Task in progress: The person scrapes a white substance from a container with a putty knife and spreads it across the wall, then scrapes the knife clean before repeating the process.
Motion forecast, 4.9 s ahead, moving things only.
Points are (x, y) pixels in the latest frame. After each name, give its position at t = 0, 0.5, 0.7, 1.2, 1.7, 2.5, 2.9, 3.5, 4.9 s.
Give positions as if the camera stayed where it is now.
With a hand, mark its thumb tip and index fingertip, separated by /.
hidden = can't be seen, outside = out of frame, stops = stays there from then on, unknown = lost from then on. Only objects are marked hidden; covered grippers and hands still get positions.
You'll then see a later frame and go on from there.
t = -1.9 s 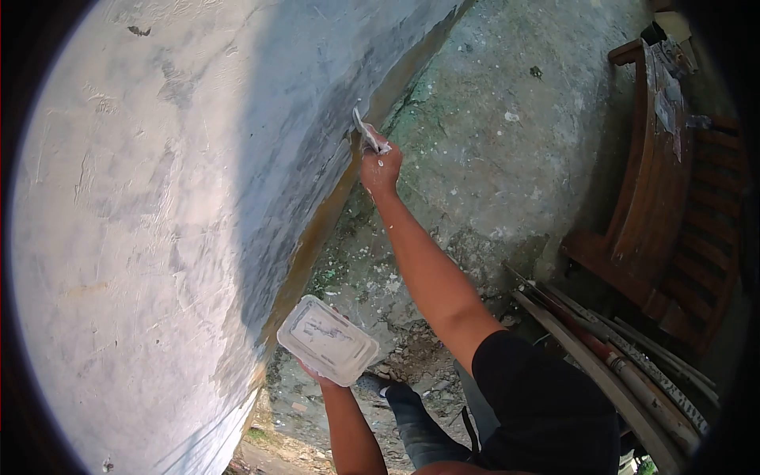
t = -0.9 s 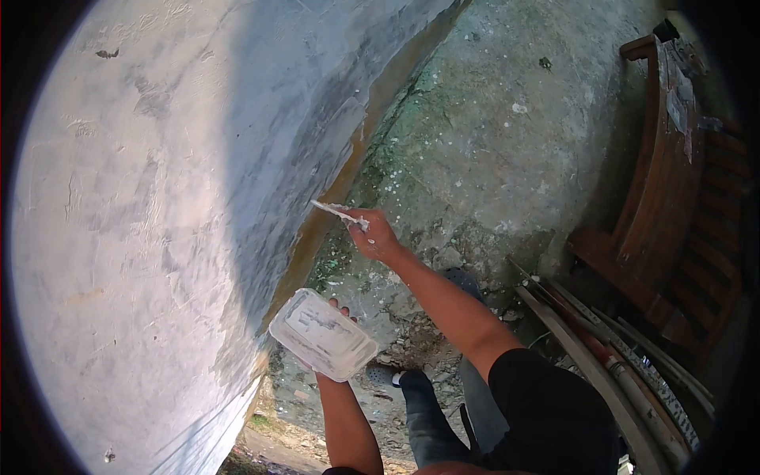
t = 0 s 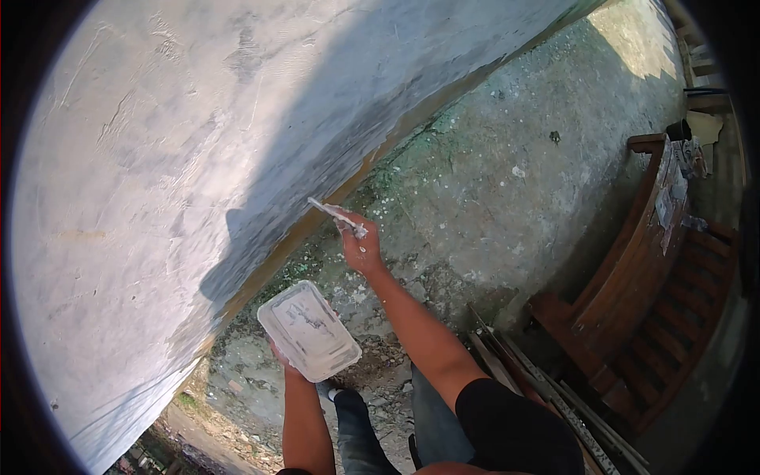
clear rectangular plastic container of white putty: (309, 331) (303, 347) (295, 355) (298, 361) (282, 385) (231, 417) (229, 431) (221, 421) (232, 400)
flat putty-covered scraper: (336, 215) (384, 164) (325, 221) (393, 148) (272, 268) (242, 301) (205, 326) (260, 288) (231, 343)
left hand: (270, 324)/(298, 296) (267, 339)/(297, 313) (256, 349)/(291, 321) (259, 358)/(285, 334) (241, 379)/(266, 355) (201, 415)/(217, 391) (204, 435)/(215, 407) (201, 421)/(208, 402) (218, 404)/(220, 386)
right hand: (341, 228)/(337, 213) (383, 172)/(384, 159) (334, 224)/(329, 212) (393, 158)/(391, 140) (284, 274)/(271, 263) (248, 308)/(239, 297) (213, 331)/(202, 321) (263, 300)/(267, 288) (240, 351)/(231, 344)

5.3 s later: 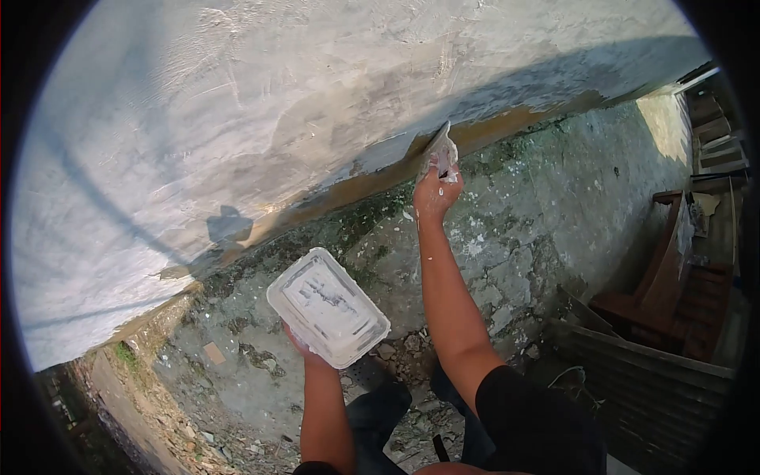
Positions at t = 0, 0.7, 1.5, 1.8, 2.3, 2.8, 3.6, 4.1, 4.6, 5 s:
clear rectangular plastic container of white putty: (328, 308) (300, 323) (311, 377) (279, 351) (270, 378) (246, 315) (233, 305) (233, 312) (222, 307) (194, 314)
flat putty-covered scraper: (441, 156) (376, 161) (375, 184) (432, 173) (359, 195) (402, 157) (400, 159) (398, 187) (300, 224) (352, 173)
left hand: (279, 311)/(301, 279) (266, 329)/(287, 287) (262, 372)/(290, 335) (231, 353)/(268, 304) (220, 375)/(263, 325) (195, 283)/(251, 251) (184, 274)/(237, 255) (182, 293)/(235, 262) (167, 298)/(227, 258) (150, 302)/(190, 265)
right hand: (431, 164)/(435, 154) (367, 179)/(372, 160) (370, 200)/(374, 179) (425, 185)/(427, 169) (361, 212)/(357, 188) (393, 167)/(408, 158) (390, 181)/(405, 159) (394, 205)/(397, 183) (308, 241)/(305, 221) (335, 180)/(349, 168)

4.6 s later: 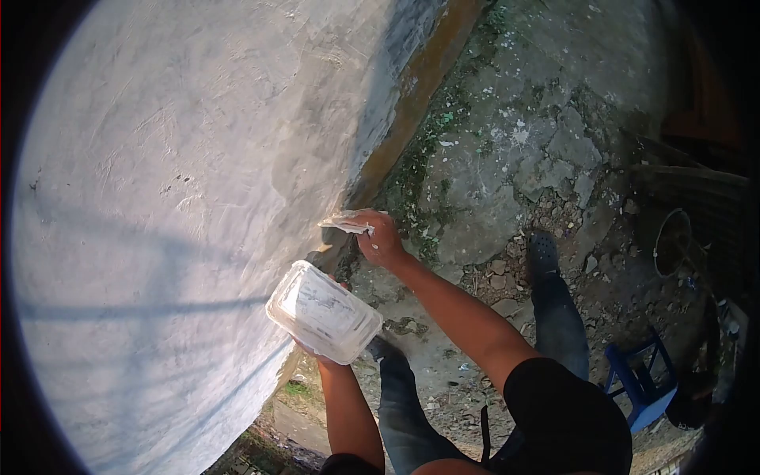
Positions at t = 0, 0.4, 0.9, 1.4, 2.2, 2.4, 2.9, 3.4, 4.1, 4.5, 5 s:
clear rectangular plastic container of white putty: (324, 312) (312, 327) (347, 312) (338, 318) (330, 331) (334, 345) (358, 352) (345, 354) (348, 357) (341, 359) (340, 373)
flat putty-covered scraper: (348, 222) (363, 156) (430, 123) (352, 219) (334, 239) (370, 199) (363, 169) (388, 173) (383, 152) (339, 256) (343, 241)
left hand: (286, 329)/(310, 280) (279, 338)/(293, 299) (301, 316)/(323, 285) (298, 325)/(318, 294) (292, 336)/(308, 309) (296, 358)/(311, 327) (323, 362)/(337, 331) (315, 366)/(327, 333) (317, 366)/(329, 337) (311, 368)/(324, 339) (312, 382)/(322, 355)
right hand: (362, 229)/(349, 219) (354, 171)/(358, 154) (430, 138)/(434, 129) (366, 222)/(357, 210) (350, 238)/(338, 227) (377, 211)/(373, 200) (368, 177)/(358, 164) (384, 189)/(381, 177) (388, 170)/(389, 157) (348, 261)/(337, 252) (344, 246)/(339, 238)

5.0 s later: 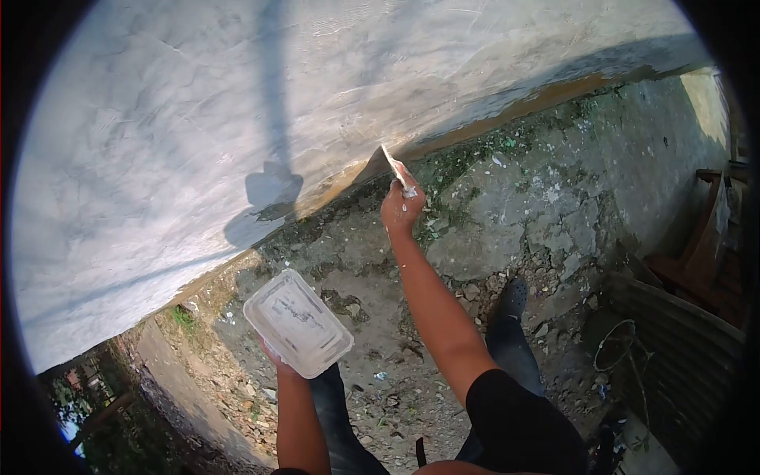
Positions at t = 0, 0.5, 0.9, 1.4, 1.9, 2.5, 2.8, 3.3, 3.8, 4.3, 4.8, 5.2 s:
clear rectangular plastic container of white putty: (298, 323) (196, 366) hidden hidden hidden hidden hidden hidden hidden hidden hidden hidden
flat putty-covered scraper: (398, 171) (360, 350) hidden hidden hidden hidden hidden hidden hidden hidden hidden hidden
left hand: (254, 320)/(283, 290) (141, 365)/(164, 327) unknown
right hand: (396, 177)/(394, 166) (402, 399)/(442, 329) unknown

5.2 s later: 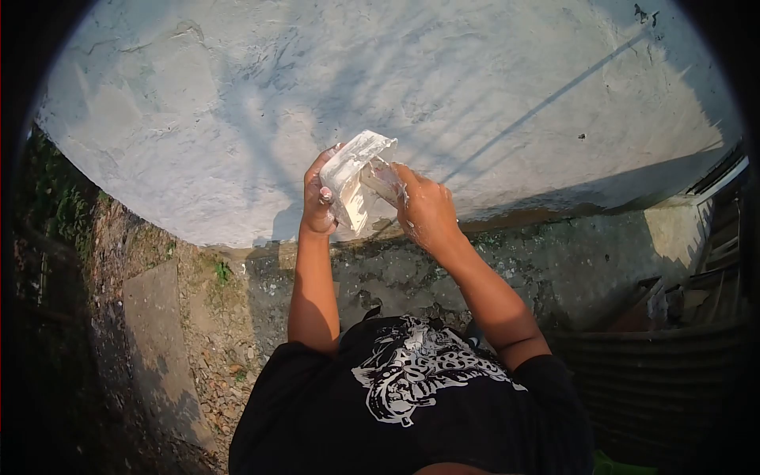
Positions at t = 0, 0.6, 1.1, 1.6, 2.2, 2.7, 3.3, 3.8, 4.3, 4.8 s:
clear rectangular plastic container of white putty: (359, 180) (340, 170) (330, 164) (323, 165) (318, 181) (324, 205) (436, 217) (547, 217) (572, 200) (603, 192)
flat putty-covered scraper: (384, 182) (367, 201) (365, 219) (365, 219) (399, 196) (423, 223) (476, 247) (576, 254) (596, 240) (622, 230)
left hand: (324, 190)/(342, 143) (310, 182)/(329, 136) (301, 194)/(304, 141) (292, 203)/(296, 144) (272, 193)/(289, 167) (288, 206)/(311, 190) (416, 201)/(432, 201) (534, 197)/(547, 199) (564, 180)/(574, 187) (597, 172)/(605, 181)
right hand: (406, 193)/(397, 167) (385, 202)/(371, 176) (363, 199)/(358, 186) (362, 202)/(354, 188) (409, 179)/(399, 164) (435, 209)/(427, 200) (485, 247)/(484, 240) (583, 254)/(581, 247) (603, 243)/(603, 239) (628, 233)/(627, 230)

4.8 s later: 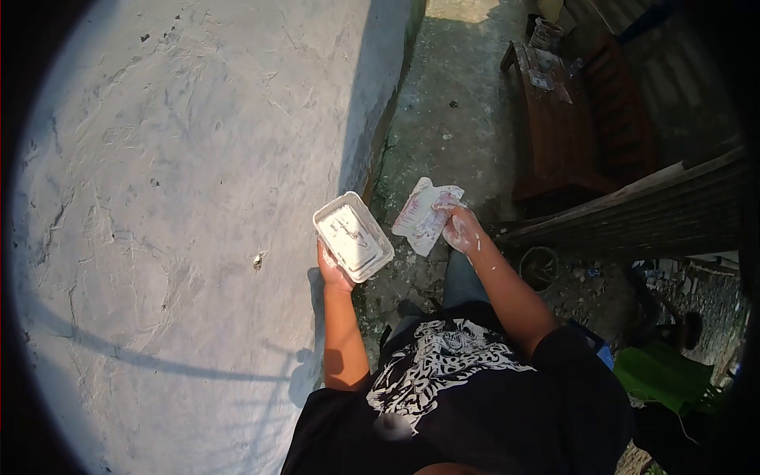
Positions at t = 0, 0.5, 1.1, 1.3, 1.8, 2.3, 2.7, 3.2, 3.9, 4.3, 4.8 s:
clear rectangular plastic container of white putty: (353, 236) (391, 122) (410, 35) (411, 14) (411, 11) (411, 12) (416, 13) (414, 10) (412, 9) (412, 13) (409, 5)
flat putty-covered scraper: (426, 215) (443, 105) (445, 21) (444, 4) (428, 11) (407, 10) (419, 9) (411, 17) (421, 16) (413, 13) (405, 13)
left hand: (318, 234)/(338, 217) (367, 116)/(381, 111) (388, 28)/(400, 29) (391, 7)/(402, 10) (395, 8)/(403, 9) (397, 7)/(402, 10) (403, 8)/(408, 12) (402, 5)/(406, 9) (398, 4)/(403, 7) (400, 8)/(405, 11) outside/(401, 5)
right hand: (437, 206)/(432, 196) (451, 101)/(448, 97) (452, 17)/(449, 16) (448, 1)/(445, 1) (430, 8)/(428, 11) (407, 12)/(407, 12) (422, 11)/(418, 9) (420, 20)/(411, 17) (425, 19)/(420, 14) (419, 17)/(412, 11) (409, 17)/(405, 12)

